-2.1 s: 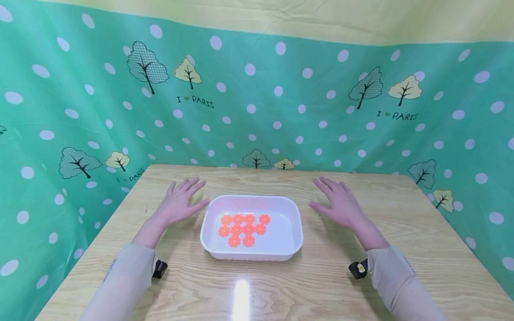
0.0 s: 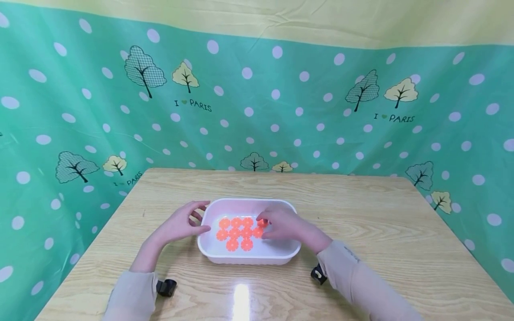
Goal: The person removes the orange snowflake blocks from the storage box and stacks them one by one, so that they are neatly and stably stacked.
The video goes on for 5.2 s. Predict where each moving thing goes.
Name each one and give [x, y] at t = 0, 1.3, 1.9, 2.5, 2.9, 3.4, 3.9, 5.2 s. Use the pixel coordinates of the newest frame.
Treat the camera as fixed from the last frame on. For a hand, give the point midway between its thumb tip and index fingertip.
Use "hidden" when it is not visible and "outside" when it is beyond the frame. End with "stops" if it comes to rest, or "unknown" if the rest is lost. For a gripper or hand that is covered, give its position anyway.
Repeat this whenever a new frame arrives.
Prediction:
orange snowflake block: [258, 233] [258, 234] [259, 233] [258, 229] [259, 225] [264, 219] [274, 214] [305, 210]
right hand: [257, 231] [253, 239] [255, 238] [251, 234] [253, 229] [258, 223] [268, 218] [300, 213]

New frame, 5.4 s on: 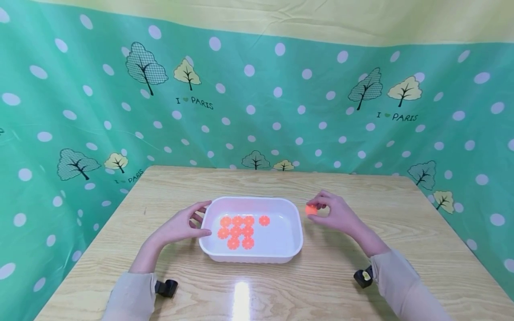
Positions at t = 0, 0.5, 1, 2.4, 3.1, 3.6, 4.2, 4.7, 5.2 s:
orange snowflake block: [311, 210] [319, 215] [325, 221] [331, 230] stops
right hand: [305, 213] [315, 218] [321, 224] [327, 234] [326, 234] [326, 234] [321, 226] [309, 214] [292, 210]

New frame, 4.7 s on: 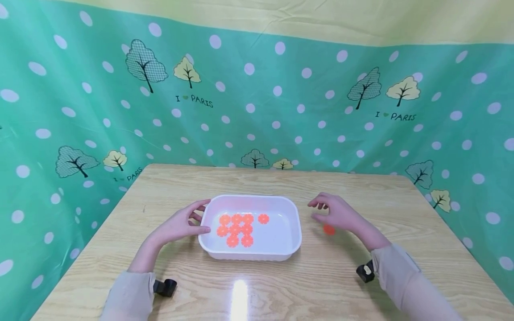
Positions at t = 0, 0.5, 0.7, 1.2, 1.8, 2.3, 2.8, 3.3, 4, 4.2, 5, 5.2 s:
right hand: [308, 212] [291, 208] [283, 209] [267, 215] [260, 220] [259, 221] [258, 226] stops

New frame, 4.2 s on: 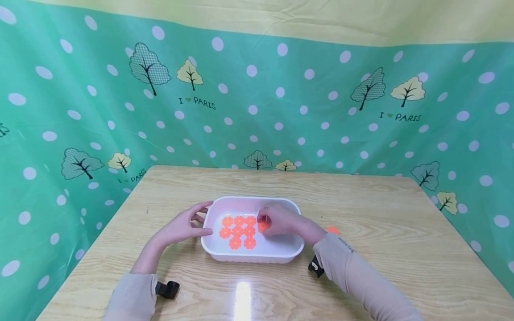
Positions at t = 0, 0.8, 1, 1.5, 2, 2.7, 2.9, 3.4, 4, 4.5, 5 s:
orange snowflake block: [263, 226] [264, 225] [263, 224] [268, 220] [277, 215] [295, 210] [301, 209] [310, 210] [326, 218] [331, 223] [334, 227]
right hand: [258, 230] [257, 230] [257, 228] [262, 225] [270, 218] [288, 213] [294, 212] [304, 214] [320, 222] [327, 227] [330, 231]

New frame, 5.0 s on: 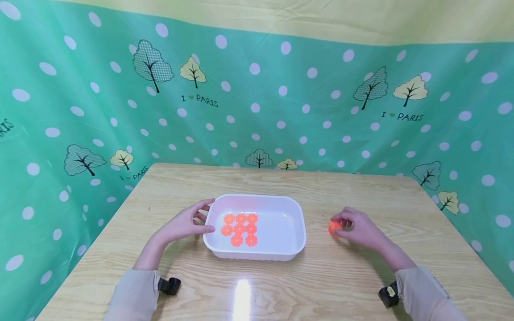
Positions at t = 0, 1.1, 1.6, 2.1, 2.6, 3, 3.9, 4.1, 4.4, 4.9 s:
right hand: [331, 230] [331, 234] [331, 233] [333, 230] [329, 226] [320, 221] [285, 213] [275, 216] [264, 224] [253, 234]

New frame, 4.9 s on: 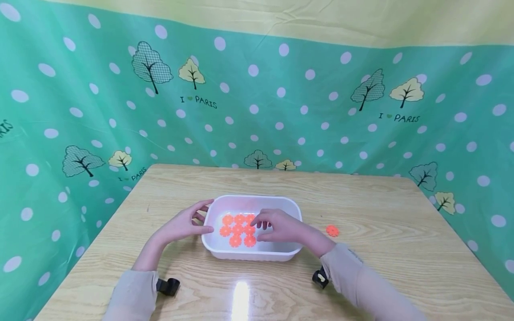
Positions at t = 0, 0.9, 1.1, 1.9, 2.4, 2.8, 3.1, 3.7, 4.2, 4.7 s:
right hand: [251, 234] [244, 245] [245, 246] stops

